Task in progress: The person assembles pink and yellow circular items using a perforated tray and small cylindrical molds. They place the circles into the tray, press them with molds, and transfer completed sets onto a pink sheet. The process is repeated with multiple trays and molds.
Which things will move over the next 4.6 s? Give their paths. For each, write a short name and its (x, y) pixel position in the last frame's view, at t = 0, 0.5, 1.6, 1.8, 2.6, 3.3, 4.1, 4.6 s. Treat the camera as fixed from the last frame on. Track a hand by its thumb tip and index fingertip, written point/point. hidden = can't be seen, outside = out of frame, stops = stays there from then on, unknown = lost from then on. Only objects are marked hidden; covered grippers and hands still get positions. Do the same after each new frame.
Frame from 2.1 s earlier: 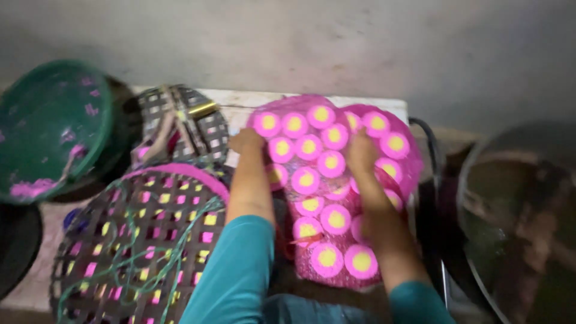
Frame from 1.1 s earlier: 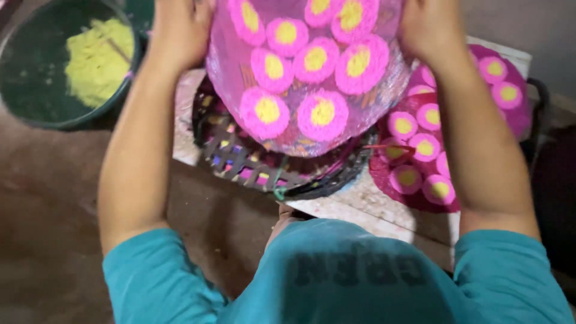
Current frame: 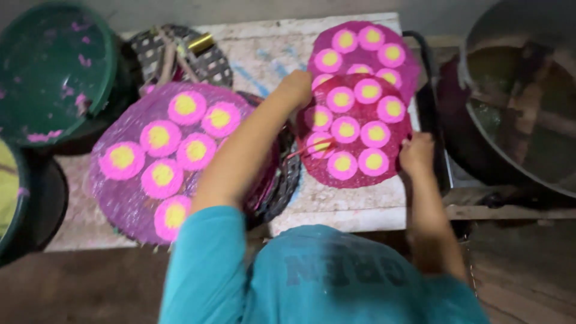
red mesh sheet with dough circles: (353, 131) (352, 131) (277, 85) (176, 147) (189, 168) (177, 171) (169, 171) (183, 157)
left hand: (302, 96)/(304, 88) (308, 118)/(297, 100) (173, 78)/(175, 80) (32, 146)/(42, 144) (122, 204)/(124, 199) (104, 210)/(107, 197) (66, 180)/(54, 167) (114, 110)/(113, 110)
right hand: (404, 139)/(410, 132) (398, 138)/(405, 136) (335, 27)/(332, 18) (254, 56)/(250, 48) (277, 137)/(277, 141) (268, 146)/(267, 151) (273, 105)/(267, 102) (216, 90)/(225, 87)

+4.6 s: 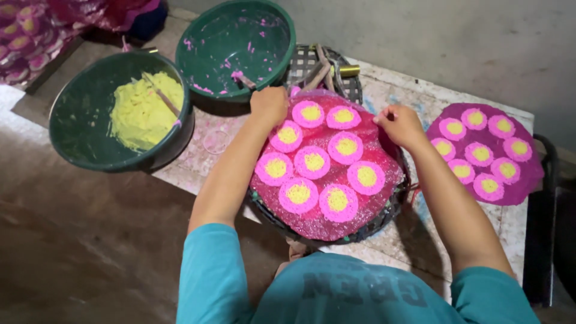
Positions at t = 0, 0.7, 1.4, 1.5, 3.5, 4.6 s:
red mesh sheet with dough circles: (324, 164) (332, 166) outside stops
stack of woven trays with string handles: (326, 184) (326, 184) (326, 184) (342, 211) outside outside
left hand: (284, 103)/(281, 102) (286, 100)/(283, 96) (234, 191)/(250, 185) (234, 188)/(246, 182) outside (467, 164)/(460, 153)
right hand: (375, 120)/(382, 121) (392, 119)/(395, 116) (473, 206)/(459, 208) (488, 209)/(477, 210) unknown

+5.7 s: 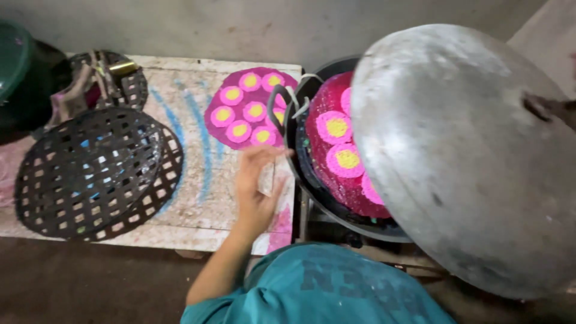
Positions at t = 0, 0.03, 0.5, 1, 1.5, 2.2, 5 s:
large metal pot lid: (472, 157) (462, 156) (407, 154) (396, 151) (387, 170) hidden hidden
left hand: (286, 179)/(282, 157) (299, 187)/(296, 167) (319, 204)/(319, 188) (321, 192)/(320, 178) (315, 201)/(315, 183) (147, 268)/(139, 253) outside
right hand: (539, 44)/(534, 54) (523, 47)/(519, 56) (414, 88)/(418, 85) (409, 91)/(415, 88) (415, 109)/(426, 87) (197, 221)/(197, 210) unknown

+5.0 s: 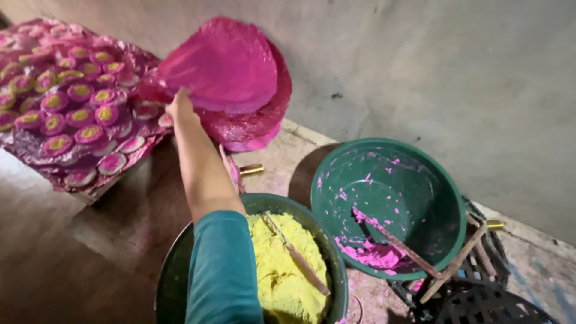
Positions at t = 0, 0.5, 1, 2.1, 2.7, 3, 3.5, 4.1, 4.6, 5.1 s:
stack of empty pink mesh sheets: (225, 79) (346, 85) outside outside outside stops
white plastic ring mold: outside outside outside outside outside (354, 297) (383, 315) outside stops
wooden dough press with silver cylinder: (450, 265) (450, 265) (450, 265) (450, 265) (429, 220) (425, 220) (469, 257) outside outside outside
left hand: (193, 71)/(173, 83) (300, 20)/outside (545, 242)/(536, 190) outside/(403, 297) (333, 297)/(336, 281) (331, 295)/(327, 287) (355, 301)/(353, 295) (435, 288)/(468, 307) (409, 263)/(425, 282) (412, 273)/(423, 287)

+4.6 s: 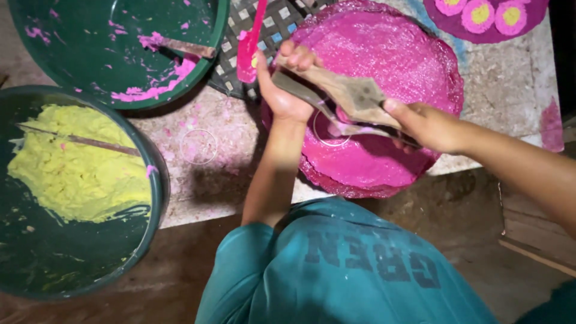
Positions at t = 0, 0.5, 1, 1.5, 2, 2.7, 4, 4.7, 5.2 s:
white plastic ring mold: (332, 128) (332, 128) (332, 128) (332, 128) (334, 87) (297, 30) stops
wooden dough press with silver cylinder: (347, 99) (355, 101) (335, 108) (357, 74) (469, 93) (404, 265) outside outside outside
wooden spatula with pink dough: (178, 46) (178, 46) (178, 46) (178, 46) (178, 46) (178, 46) (214, 6) outside (220, 22)
left hand: (259, 52)/(284, 57) (279, 59)/(296, 65) (260, 61)/(278, 69) (316, 107)/(298, 71) (341, 120)/(322, 42) (368, 248)/(381, 228) (112, 3)/(120, 11) outside outside
right hand: (391, 103)/(394, 142) (394, 107)/(406, 135) (373, 112)/(385, 143) (405, 101)/(382, 105) (479, 147)/(438, 143) (441, 271)/(432, 232) (244, 7)/outside (244, 1)/outside (242, 26)/(229, 5)

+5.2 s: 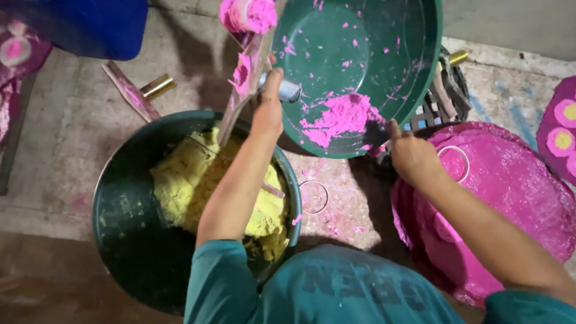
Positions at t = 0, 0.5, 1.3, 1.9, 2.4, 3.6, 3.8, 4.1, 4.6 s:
wooden dough press with silver cylinder: (250, 63) (271, 64) (391, 188) (365, 161) (378, 154) (340, 151) (369, 145) (375, 156) (307, 102)
wooden spatula with pink dough: (385, 133) (355, 156) (537, 242) (405, 232) (414, 239) (481, 254) (405, 226) (418, 184) (370, 192)
left hand: (279, 74)/(271, 60) (296, 75)/(287, 63) (401, 193)/(401, 157) (371, 168)/(358, 125) (392, 172)/(398, 149) (358, 161)/(362, 134) (370, 164)/(357, 113) (384, 176)/(386, 140) (321, 138)/(318, 112)
right hand: (402, 144)/(397, 118) (371, 169)/(360, 154) (511, 243)/(471, 212) (424, 261)/(423, 233) (428, 262)/(426, 234) (514, 288)/(511, 253) (414, 251)/(417, 223) (425, 217)/(427, 192) (408, 211)/(408, 186)

